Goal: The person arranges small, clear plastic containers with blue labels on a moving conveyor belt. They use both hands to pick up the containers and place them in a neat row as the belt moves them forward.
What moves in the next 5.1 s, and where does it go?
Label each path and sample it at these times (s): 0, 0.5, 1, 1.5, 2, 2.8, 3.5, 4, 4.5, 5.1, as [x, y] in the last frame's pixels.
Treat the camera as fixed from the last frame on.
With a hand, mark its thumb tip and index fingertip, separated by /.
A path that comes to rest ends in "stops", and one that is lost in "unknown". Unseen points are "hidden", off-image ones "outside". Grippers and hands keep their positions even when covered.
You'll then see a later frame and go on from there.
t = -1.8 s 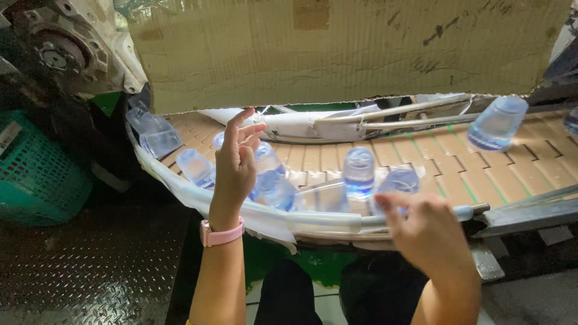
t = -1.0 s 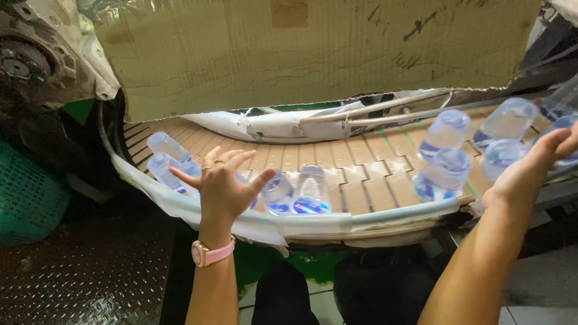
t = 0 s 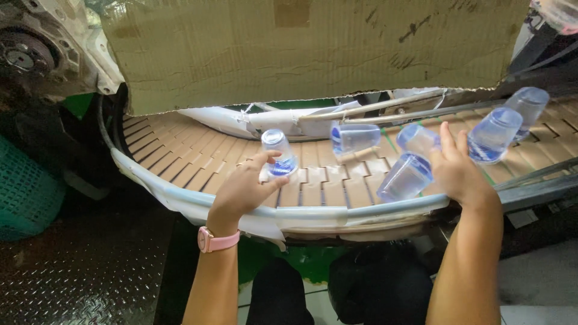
clear plastic cup with blue label: [278, 152] [370, 134] [370, 134] hidden hidden hidden hidden hidden hidden hidden
clear plastic cup with blue label: [405, 178] [393, 182] [307, 158] [327, 153] [375, 135] hidden hidden hidden hidden hidden
clear plastic cup with blue label: hidden hidden hidden hidden hidden hidden [287, 189] [272, 191] [265, 171] [279, 156]
clear plastic cup with blue label: hidden hidden hidden hidden hidden hidden hidden [429, 174] [422, 164] [421, 161]
left hand: [286, 179]/[278, 154] [287, 179]/[275, 154] [295, 200]/[297, 158] [281, 191]/[283, 153] [264, 183]/[261, 165] [268, 166]/[255, 135] [292, 198]/[274, 149] [293, 192]/[284, 174] [271, 181]/[254, 156] [263, 162]/[256, 135]
right hand: [433, 151]/[443, 126] [381, 170]/[403, 160] [330, 200]/[317, 180] [333, 183]/[325, 162] [362, 187]/[363, 183] [434, 161]/[423, 170] [538, 137]/[553, 129] [464, 127]/[466, 121] [410, 161]/[417, 151] [421, 137]/[430, 122]

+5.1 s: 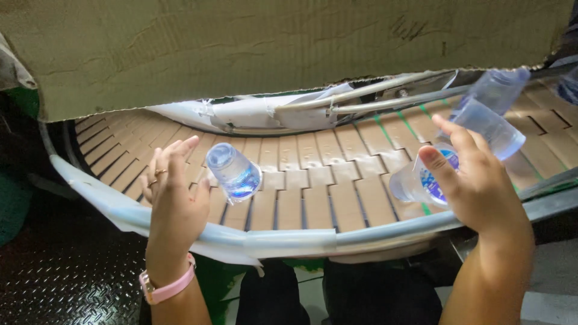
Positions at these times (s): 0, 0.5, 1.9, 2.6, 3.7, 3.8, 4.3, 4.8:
clear plastic cup with blue label: [424, 178] [499, 119] hidden hidden hidden hidden hidden hidden
clear plastic cup with blue label: hidden hidden hidden hidden [428, 146] [433, 148] [568, 108] hidden
clear plastic cup with blue label: hidden hidden hidden hidden [276, 233] [276, 233] [321, 200] [258, 189]
clear plastic cup with blue label: hidden hidden hidden hidden [433, 229] [433, 229] [433, 229] [451, 180]
left hand: [211, 181]/[197, 144] [250, 201]/[159, 124] [227, 226]/[177, 151] [249, 222]/[237, 184] [221, 173]/[177, 123] [289, 213]/[262, 149] [314, 208]/[312, 186] [331, 145]/[313, 128]
right hand: [427, 148]/[436, 120] [413, 151]/[430, 107] [475, 163]/[474, 158] [559, 141]/[559, 121] [437, 170]/[440, 147] [441, 168]/[458, 153] [471, 141]/[506, 153] [429, 184]/[441, 131]

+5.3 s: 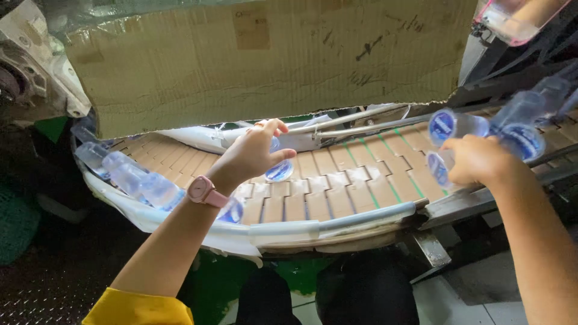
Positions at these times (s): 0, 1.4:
left hand: [294, 152]/[285, 133] [195, 177]/[180, 160]

